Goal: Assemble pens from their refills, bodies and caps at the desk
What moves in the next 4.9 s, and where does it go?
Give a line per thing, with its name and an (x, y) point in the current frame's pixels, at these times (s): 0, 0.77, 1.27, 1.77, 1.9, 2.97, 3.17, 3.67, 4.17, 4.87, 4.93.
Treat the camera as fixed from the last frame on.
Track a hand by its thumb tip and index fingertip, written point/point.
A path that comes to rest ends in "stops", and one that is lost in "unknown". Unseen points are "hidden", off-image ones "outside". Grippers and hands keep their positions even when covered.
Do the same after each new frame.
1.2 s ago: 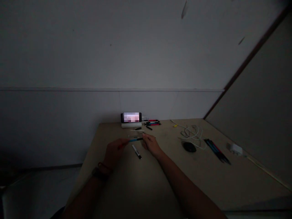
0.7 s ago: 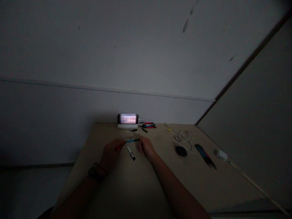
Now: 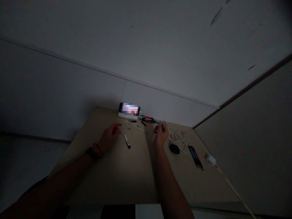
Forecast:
blue pen: (158, 122) (148, 122) stops
black pen grip section: (143, 123) (143, 123) (146, 127) (149, 124) (150, 123) (136, 125) (137, 125) (137, 127) (137, 129) (134, 130) (134, 130)
left hand: (120, 129)/(122, 125) (122, 130)/(126, 126) (120, 125)/(125, 128) (121, 126)/(125, 130) (121, 126)/(124, 130) (123, 128)/(125, 131) stops
right hand: (158, 123)/(158, 123) (147, 127)/(149, 119) (143, 127)/(141, 125) (147, 125)/(146, 122) (148, 124)/(147, 121) (134, 126)/(137, 123) (135, 126)/(138, 122) (136, 126)/(139, 123) (137, 129)/(134, 126) (131, 130)/(129, 131) (131, 130)/(129, 131)

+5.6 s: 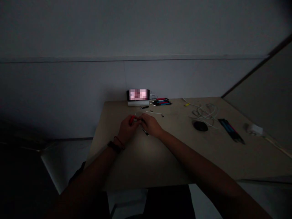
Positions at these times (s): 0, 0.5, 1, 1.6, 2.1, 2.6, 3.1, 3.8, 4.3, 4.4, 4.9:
black pen grip section: (142, 120) (140, 120) (139, 118) (135, 116) (133, 117) (135, 117) (135, 117) (134, 117) (137, 117) (137, 117) (139, 118)
left hand: (141, 121)/(138, 120) (140, 122)/(140, 121) (139, 120)/(137, 118) (135, 118)/(134, 117) (136, 118)/(134, 117) (138, 119)/(135, 118) (139, 119)/(136, 118) (136, 120)/(135, 119) (137, 120)/(138, 117) stops
right hand: (140, 122)/(137, 122) (141, 123)/(137, 123) (140, 120)/(139, 120) (143, 113)/(145, 114) (142, 115)/(144, 117) (141, 117)/(143, 118) (140, 118)/(142, 119) (139, 119)/(141, 120) (141, 118)/(142, 118) (142, 118)/(143, 116) (141, 119)/(140, 118)

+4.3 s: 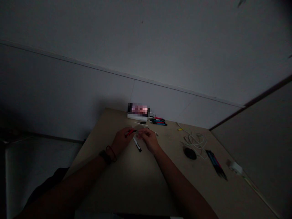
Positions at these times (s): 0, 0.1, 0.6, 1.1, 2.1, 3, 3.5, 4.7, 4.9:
thin white pen refill: (153, 132) (153, 132) (153, 132) (153, 132) (148, 128) (144, 127) (146, 126) (139, 133) (138, 133)
left hand: (134, 133)/(136, 131) (134, 133)/(136, 131) (135, 135)/(137, 132) (136, 135)/(137, 133) (135, 134)/(134, 133) (137, 135)/(135, 134) (137, 135)/(135, 134) (137, 138)/(137, 137) (137, 138)/(137, 138)
right hand: (138, 133)/(139, 132) (140, 132)/(140, 131) (138, 133)/(137, 132) (137, 135)/(133, 130) (152, 130)/(153, 130) (148, 128)/(146, 127) (142, 130)/(141, 130) (141, 132)/(140, 132) (140, 132)/(138, 134)

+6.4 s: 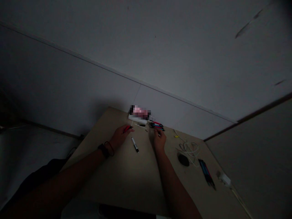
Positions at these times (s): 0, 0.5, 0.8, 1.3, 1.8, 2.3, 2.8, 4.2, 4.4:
right hand: (156, 130)/(154, 129) (157, 132)/(155, 131) (155, 134)/(157, 138) (153, 139)/(157, 142) (160, 139)/(161, 145) (160, 158)/(161, 156) (155, 146)/(154, 148) (137, 134)/(138, 132) (137, 134)/(138, 132)

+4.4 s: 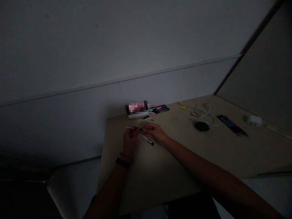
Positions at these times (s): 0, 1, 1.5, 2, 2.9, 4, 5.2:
right hand: (143, 131)/(144, 128) (143, 132)/(144, 128) (143, 130)/(143, 130) (142, 129)/(143, 133) (142, 127)/(144, 135) (144, 127)/(146, 134) (145, 127)/(147, 135)

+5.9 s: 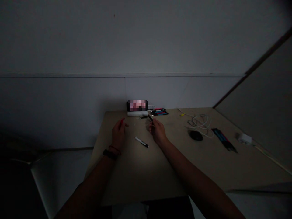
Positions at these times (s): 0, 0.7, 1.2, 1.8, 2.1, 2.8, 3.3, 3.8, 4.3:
red pen barrel: (121, 124) (121, 125) (126, 125) (129, 123) (128, 121) (122, 121) (129, 122) stops
black pen grip section: (151, 119) (151, 118) (150, 119) (147, 119) (145, 120) (145, 121) (145, 121) stops
thin white pen refill: (147, 114) (148, 113) (146, 114) (143, 115) (140, 118) (140, 119) (139, 120) stops
left hand: (125, 122)/(125, 119) (127, 131)/(132, 130) (130, 132)/(133, 131) (129, 130)/(135, 131) (127, 131)/(134, 127) (128, 128)/(129, 123) (132, 130)/(134, 127) (131, 127)/(131, 128) (130, 126)/(130, 126)
right hand: (153, 118)/(152, 124) (153, 118)/(153, 123) (152, 119)/(152, 123) (149, 120)/(150, 124) (147, 123)/(149, 123) (148, 122)/(150, 123) (149, 122)/(151, 123) (149, 122)/(153, 122) (146, 124)/(147, 122)

